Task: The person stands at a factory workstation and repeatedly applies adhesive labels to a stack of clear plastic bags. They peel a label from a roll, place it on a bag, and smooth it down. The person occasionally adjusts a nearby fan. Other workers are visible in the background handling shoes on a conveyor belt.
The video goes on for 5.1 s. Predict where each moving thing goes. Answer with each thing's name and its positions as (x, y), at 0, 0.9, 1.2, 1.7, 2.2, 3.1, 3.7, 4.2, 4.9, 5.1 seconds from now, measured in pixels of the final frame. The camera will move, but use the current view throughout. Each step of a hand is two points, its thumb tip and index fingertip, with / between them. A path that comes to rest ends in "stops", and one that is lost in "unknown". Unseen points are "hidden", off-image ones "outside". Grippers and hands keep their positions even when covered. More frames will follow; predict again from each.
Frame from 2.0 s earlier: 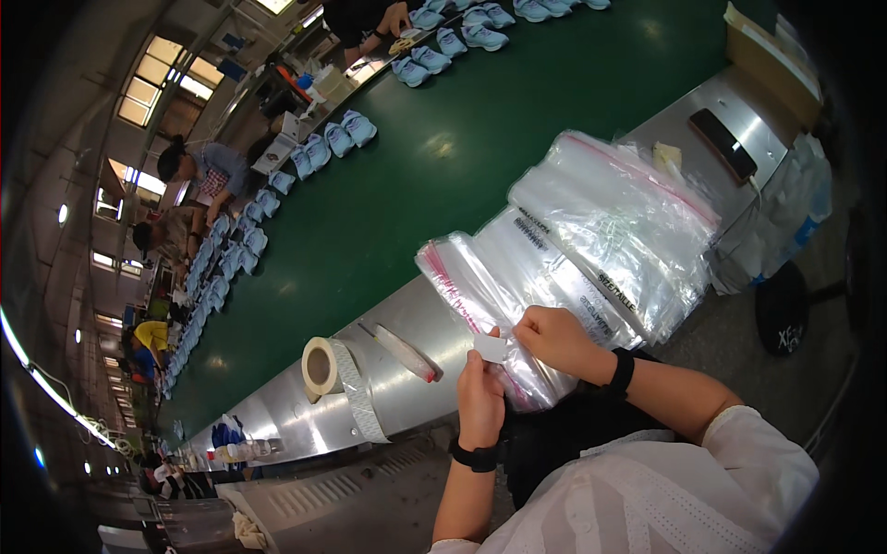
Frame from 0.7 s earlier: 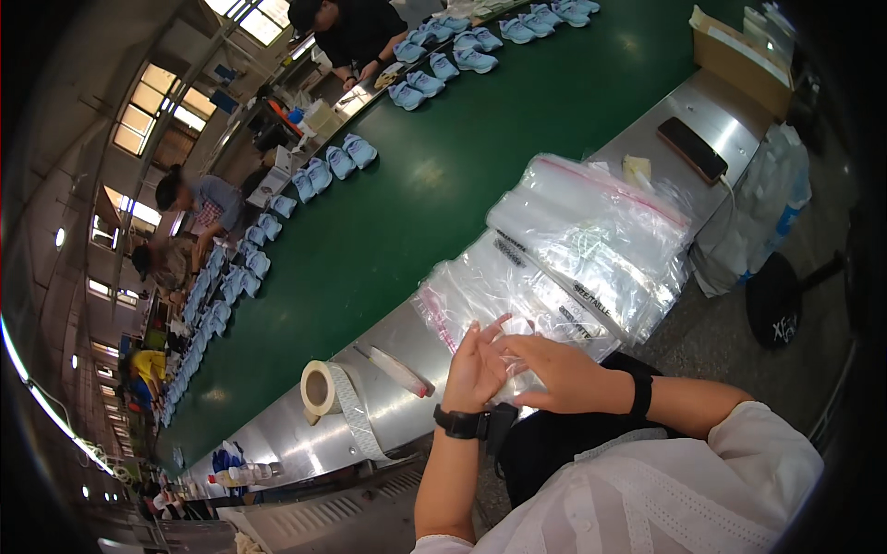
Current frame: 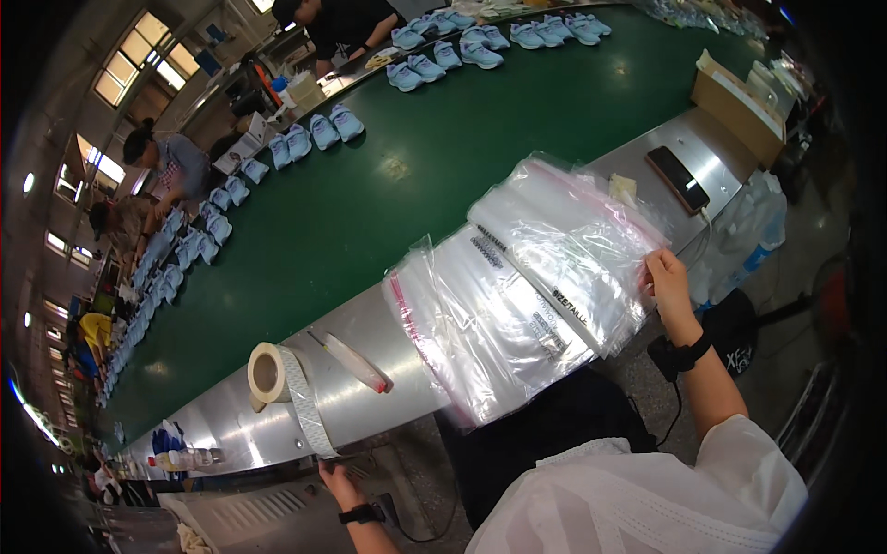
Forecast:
white adhesive label: hidden hidden (444, 459) (441, 454) (452, 421) (424, 368) (420, 366) hidden hidden hidden
clear plastic bag with pink strip: (478, 325) (478, 325) (478, 325) (478, 325) (481, 320) (459, 332) (460, 331) (466, 323) (471, 326) (484, 318)
left hand: (340, 466)/(328, 456) (376, 442)/(372, 428) (435, 460)/(428, 445) (428, 452)/(431, 443) (436, 420)/(442, 399) (413, 371)/(435, 355) (409, 370)/(425, 353) (445, 324)/(469, 322) (411, 356)/(451, 348) (351, 434)/(370, 419)
right hand: (647, 257)/(643, 259) (450, 458)/(452, 456) (442, 446)/(444, 446) (443, 443)/(445, 438) (492, 423)/(495, 421) (479, 334)/(486, 339) (488, 321)/(491, 327) (499, 322)/(497, 326) (499, 409)/(476, 378) (526, 323)/(515, 319)

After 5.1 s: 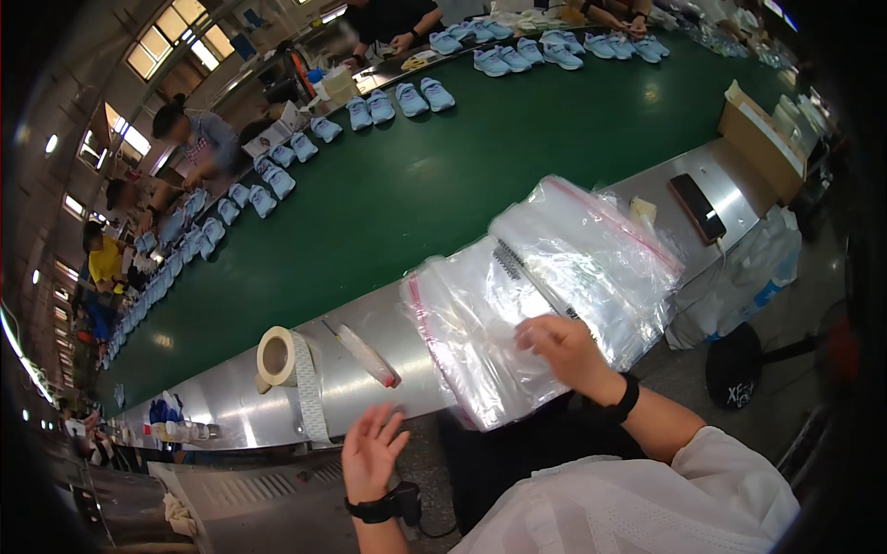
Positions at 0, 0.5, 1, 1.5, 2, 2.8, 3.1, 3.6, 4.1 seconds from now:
roll of white labels with backing strip: (284, 357) (284, 359) (273, 372) (273, 371) (284, 360) stops
white adhesive label: hidden hidden hidden (426, 446) (475, 443) (465, 358) (450, 365) (441, 365) (439, 364)
clear plastic bag with pink strip: (499, 325) (592, 265) stops
clear plastic bag with pink strip: hidden (478, 342) (478, 342) (478, 342) (485, 333) (486, 324) stops
left hand: (355, 424)/(375, 411) (356, 449)/(352, 437) (403, 439)/(411, 434) (421, 450)/(423, 441) (450, 444)/(452, 426) (447, 362)/(465, 342) (433, 366)/(461, 344) (425, 367)/(465, 342) (422, 369)/(457, 345)
right hand: (539, 335)/(529, 330) (674, 281)/(673, 274) (440, 452)/(440, 448) (425, 442)/(431, 442) (474, 414)/(477, 415) (486, 344)/(495, 346) (481, 347)/(488, 348) (483, 338)/(489, 342) (495, 325)/(493, 331)

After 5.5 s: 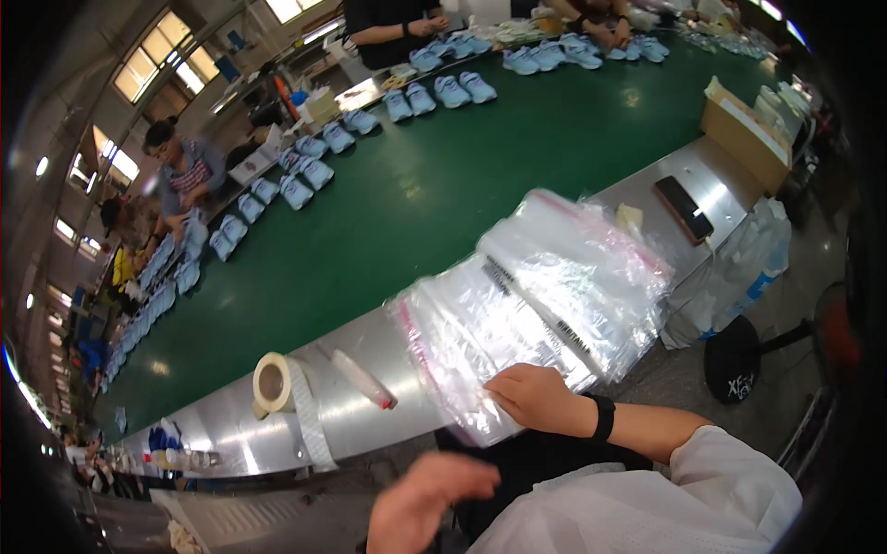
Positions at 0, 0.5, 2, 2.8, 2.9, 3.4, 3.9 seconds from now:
roll of white labels with backing strip: (280, 384) (280, 384) (276, 407) (273, 416) (272, 415) (275, 412) (278, 407)
clear plastic bag with pink strip: (478, 349) (578, 277) stops
left hand: (416, 505)/(462, 467) outside (309, 417)/(321, 407) (450, 477)/(441, 463) (452, 477)/(444, 465) (453, 478)/(453, 465) (439, 474)/(442, 458)
right hand: (501, 399)/(496, 381) (666, 287)/(659, 290) (473, 468)/(487, 462) (469, 468)/(464, 467) (465, 467)/(462, 466) (452, 471)/(463, 465) (452, 476)/(459, 467)

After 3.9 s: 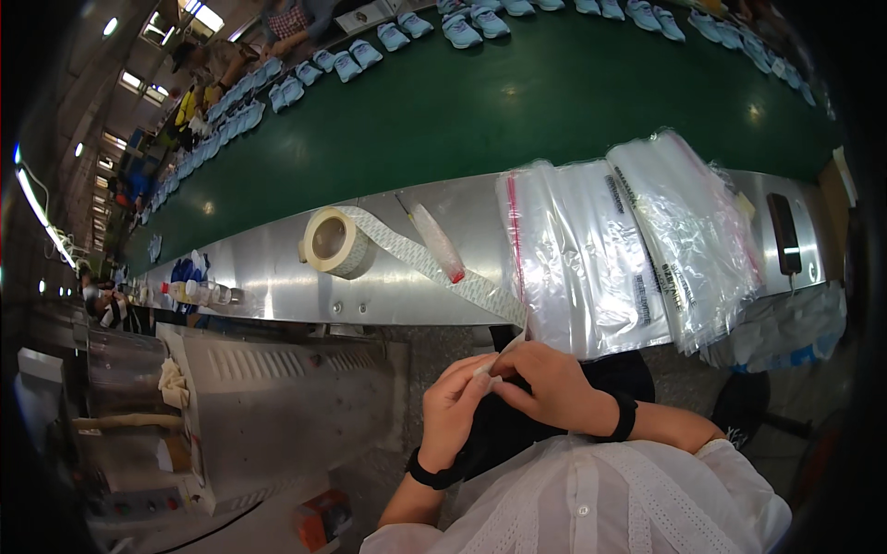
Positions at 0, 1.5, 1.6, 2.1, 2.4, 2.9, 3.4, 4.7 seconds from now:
white adhesive label: (489, 378) (556, 278) (565, 279) (538, 281) (548, 282) (554, 277) (518, 268) (564, 278)
clear plastic bag with pink strip: (578, 259) (581, 245) (584, 243) (574, 248) (573, 244) (578, 241) (570, 254) (578, 251)
left hand: (486, 376)/(494, 360) (539, 274)/(556, 265) (547, 277)/(562, 267) (520, 275)/(545, 267) (529, 277)/(552, 267) (535, 275)/(559, 264) (506, 272)/(518, 260) (546, 270)/(567, 256)
right hand: (499, 384)/(511, 376) (560, 293)/(580, 284) (565, 281)/(581, 283) (573, 273)/(582, 276) (573, 269)/(581, 275) (575, 267)/(583, 272) (576, 271)/(582, 276) (589, 265)/(588, 267)

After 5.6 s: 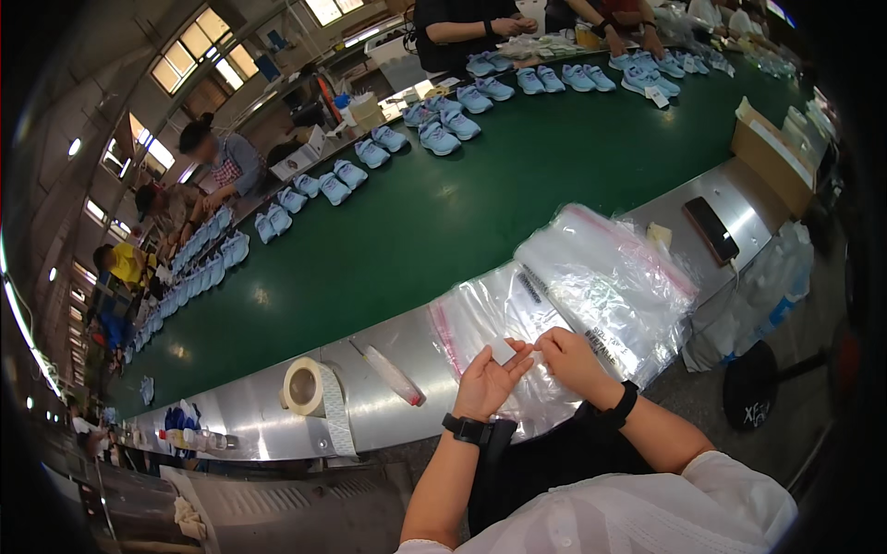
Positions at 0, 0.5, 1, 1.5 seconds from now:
white adhesive label: (502, 352) (524, 342) hidden hidden
clear plastic bag with pink strip: (509, 346) (496, 351) (495, 362) (497, 366)
left hand: (488, 343)/(512, 334) (507, 327)/(534, 330) (364, 453)/(385, 443) (458, 405)/(484, 413)
right hand: (544, 341)/(540, 348) (527, 400)/(520, 352) (536, 357)/(533, 364) (506, 397)/(506, 393)

